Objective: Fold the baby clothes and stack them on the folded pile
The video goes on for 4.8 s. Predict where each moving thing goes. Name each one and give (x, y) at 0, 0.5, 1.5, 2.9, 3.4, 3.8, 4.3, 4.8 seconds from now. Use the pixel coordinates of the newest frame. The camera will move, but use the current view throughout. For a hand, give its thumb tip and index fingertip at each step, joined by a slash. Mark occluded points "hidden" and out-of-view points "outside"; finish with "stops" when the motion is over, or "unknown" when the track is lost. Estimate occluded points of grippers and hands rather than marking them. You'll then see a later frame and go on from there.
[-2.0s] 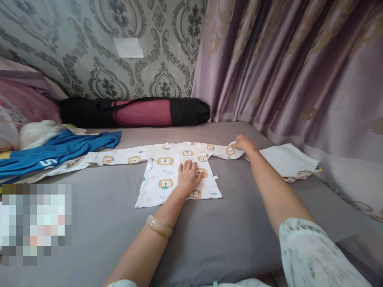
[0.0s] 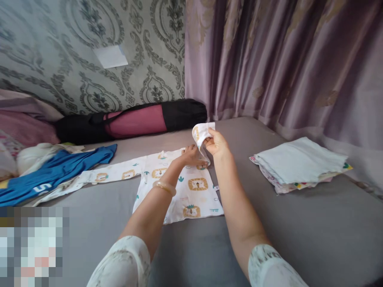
left hand: (205, 164)/(201, 148) (161, 156)/(162, 159) (155, 158)/(156, 155) (164, 165)/(162, 160) (163, 162)/(160, 157) (141, 160)/(140, 157) (104, 173)/(103, 170) (92, 179)/(87, 179)
right hand: (207, 128)/(210, 127) (180, 141)/(180, 139) (197, 141)/(195, 141) (184, 155)/(191, 146) (176, 157)/(179, 149) (174, 159)/(178, 151) (155, 169)/(157, 160) (155, 168)/(157, 159)

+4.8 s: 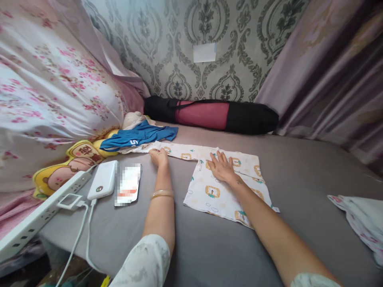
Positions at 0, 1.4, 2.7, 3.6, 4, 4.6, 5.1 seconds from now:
left hand: (162, 150)/(158, 149) (187, 122)/(185, 124) (206, 160)/(206, 152) (199, 167)/(202, 160) (205, 156)/(203, 159) (209, 151)/(206, 151) (204, 150)/(202, 150)
right hand: (210, 162)/(211, 154) (201, 147)/(203, 146) (245, 155)/(245, 154) (254, 162)/(256, 155) (254, 162)/(254, 156) stops

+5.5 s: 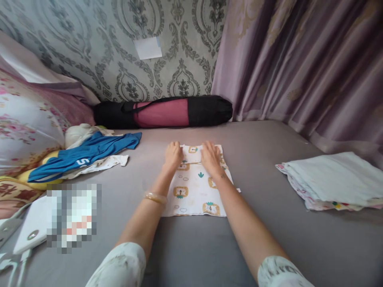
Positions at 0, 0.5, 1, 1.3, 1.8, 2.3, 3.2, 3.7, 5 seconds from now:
left hand: (181, 148)/(179, 147) (187, 153)/(179, 147) (185, 153)/(175, 147) (185, 153)/(176, 148) (192, 157)/(191, 149) (188, 157)/(184, 147) (187, 172)/(189, 160) (187, 196)/(190, 179) (186, 215)/(184, 217)
right hand: (203, 151)/(202, 145) (194, 156)/(196, 149) (207, 154)/(212, 147) (208, 154)/(213, 147) (195, 158)/(192, 150) (203, 154)/(204, 146) (202, 173)/(196, 165) (206, 197)/(199, 182) (199, 227)/(197, 213)

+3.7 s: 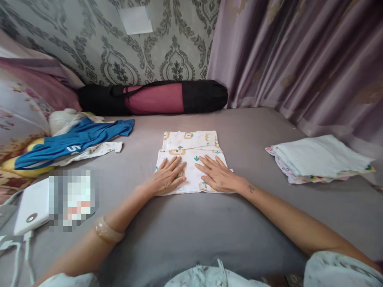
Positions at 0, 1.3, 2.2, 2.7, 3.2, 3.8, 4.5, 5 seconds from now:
white lion-print baby shirt: (191, 160) (192, 164) (192, 163) (192, 163) (193, 172) (194, 174) (194, 158) (194, 156)
left hand: (184, 178)/(186, 163) (184, 194)/(182, 195) (174, 194)/(180, 193) (155, 189)/(165, 181) (148, 198)/(159, 188) (152, 190)/(156, 185) (158, 147)/(161, 150) (162, 145)/(162, 145)
right hand: (202, 178)/(195, 165) (196, 203)/(194, 191) (223, 188)/(219, 189) (233, 186)/(218, 180) (253, 196)/(227, 188) (244, 188)/(231, 186) (227, 143)/(225, 145) (224, 141)/(224, 141)

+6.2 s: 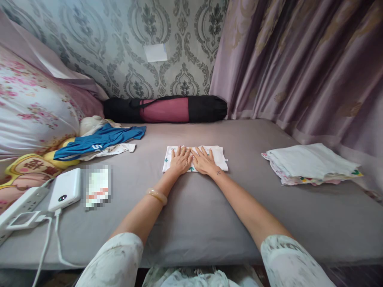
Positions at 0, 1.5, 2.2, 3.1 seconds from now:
left hand: (192, 156)/(190, 149) (186, 156)/(180, 149) (178, 154)/(172, 149) (173, 156)/(173, 150)
right hand: (194, 158)/(191, 149) (202, 155)/(206, 148) (209, 153)/(215, 147) (200, 156)/(202, 149)

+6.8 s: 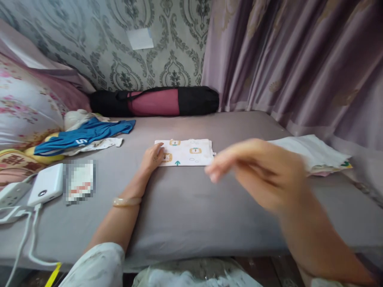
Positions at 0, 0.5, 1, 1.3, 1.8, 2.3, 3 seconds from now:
left hand: (164, 149)/(165, 144) (165, 148)/(168, 144) (178, 149)/(179, 142) (178, 150)/(178, 142) (172, 149)/(170, 141) (167, 143)/(168, 141) (164, 142)/(164, 141)
right hand: (194, 171)/(188, 164) (185, 151)/(184, 143) (181, 150)/(180, 141) (182, 149)/(183, 140) (191, 147)/(193, 140) (200, 142)/(199, 139) (201, 142)/(200, 140)

